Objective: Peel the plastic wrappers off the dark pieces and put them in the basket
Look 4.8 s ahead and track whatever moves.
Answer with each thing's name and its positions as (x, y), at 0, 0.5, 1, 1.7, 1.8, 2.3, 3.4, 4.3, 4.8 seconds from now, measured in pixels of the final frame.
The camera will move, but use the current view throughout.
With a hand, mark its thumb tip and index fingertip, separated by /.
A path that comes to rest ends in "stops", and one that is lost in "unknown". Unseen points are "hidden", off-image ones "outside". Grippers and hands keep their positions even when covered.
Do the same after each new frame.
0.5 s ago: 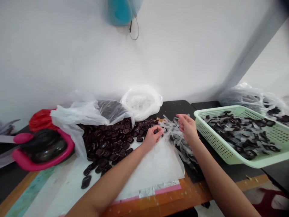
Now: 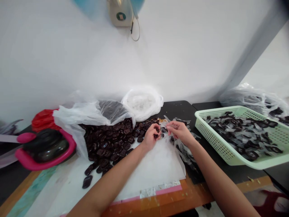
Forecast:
small dark piece: (157, 132) (158, 126) (159, 126) (160, 129) (160, 129) (160, 130) (160, 129) (161, 129) (163, 132)
clear plastic strip: (168, 125) (168, 123) (167, 123) (164, 127) (164, 127) (163, 129) (162, 129) (162, 129) (163, 131)
left hand: (160, 132)/(159, 128) (161, 127)/(159, 129) (160, 126)/(160, 126) (160, 127)/(161, 128) (160, 127)/(161, 128) (160, 127)/(161, 128) (161, 127)/(161, 129) (160, 128)/(162, 128) (162, 132)/(163, 133)
right hand: (168, 127)/(166, 128) (170, 124)/(169, 126) (169, 124)/(169, 127) (164, 128)/(165, 132) (164, 129)/(165, 133) (163, 131)/(164, 139) (163, 131)/(163, 137) (163, 130)/(165, 136) (163, 135)/(161, 132)

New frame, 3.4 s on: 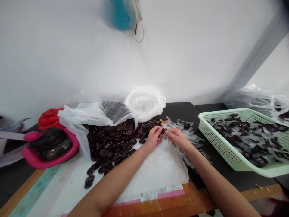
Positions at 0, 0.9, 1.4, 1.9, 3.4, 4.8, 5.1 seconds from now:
right hand: (166, 132)/(166, 138) (166, 132)/(168, 138) (166, 136)/(164, 134) (166, 131)/(164, 130) (167, 129)/(170, 134) (168, 128)/(168, 131) (165, 132)/(165, 126)

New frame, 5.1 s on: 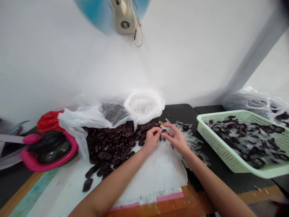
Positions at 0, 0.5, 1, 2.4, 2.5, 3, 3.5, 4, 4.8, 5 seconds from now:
small dark piece: hidden hidden hidden (159, 129) (158, 129) (160, 129) (160, 131) (164, 132) (164, 130) (164, 130)
clear plastic strip: hidden hidden hidden (170, 128) (169, 129) (167, 126) (166, 130) (165, 132) (166, 130) (166, 130)
left hand: (163, 131)/(163, 132) (160, 129)/(159, 131) (178, 153)/(170, 144) (162, 130)/(161, 128) (161, 130)/(161, 128) (162, 132)/(163, 129) (162, 131)/(162, 127) (164, 133)/(165, 129) stops
right hand: (164, 134)/(164, 128) (165, 137)/(165, 135) (196, 118)/(205, 111) (172, 130)/(171, 128) (172, 130)/(170, 129) (172, 130)/(169, 127) (168, 130)/(169, 135) (166, 132)/(166, 136) (166, 130)/(170, 136) (166, 130)/(169, 136)

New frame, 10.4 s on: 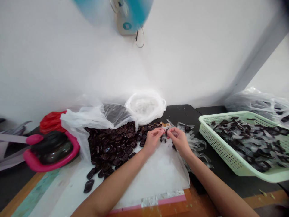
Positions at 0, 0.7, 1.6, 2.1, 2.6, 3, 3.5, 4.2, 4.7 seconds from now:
small dark piece: hidden hidden (166, 142) (165, 141) (164, 133) (162, 129) (164, 130) (164, 130) (166, 133)
left hand: (164, 131)/(166, 133) (165, 133)/(165, 135) (166, 139)/(167, 138) (168, 142)/(168, 140) (165, 134)/(165, 132) (163, 132)/(160, 129) (162, 131)/(162, 130) (162, 130)/(161, 131) (165, 133)/(164, 133)
right hand: (168, 131)/(169, 134) (166, 137)/(165, 133) (173, 132)/(169, 130) (171, 130)/(172, 132) (173, 129)/(173, 120) (172, 130)/(170, 125) (170, 132)/(166, 129) (170, 130)/(168, 131) (169, 134)/(168, 136)

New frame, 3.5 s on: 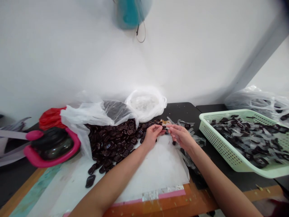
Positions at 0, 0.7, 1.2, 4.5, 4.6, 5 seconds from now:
small dark piece: (164, 127) (164, 128) (166, 130) (165, 134) (166, 133) (167, 129)
clear plastic strip: (168, 127) (168, 127) (167, 130) (166, 135) (168, 134) (168, 131)
left hand: (163, 128)/(162, 128) (162, 127)/(161, 128) (165, 130)/(164, 131) (166, 136)/(166, 131) (167, 137)/(166, 131) (168, 134)/(166, 129)
right hand: (170, 129)/(167, 126) (170, 128)/(168, 128) (169, 131)/(169, 133) unknown

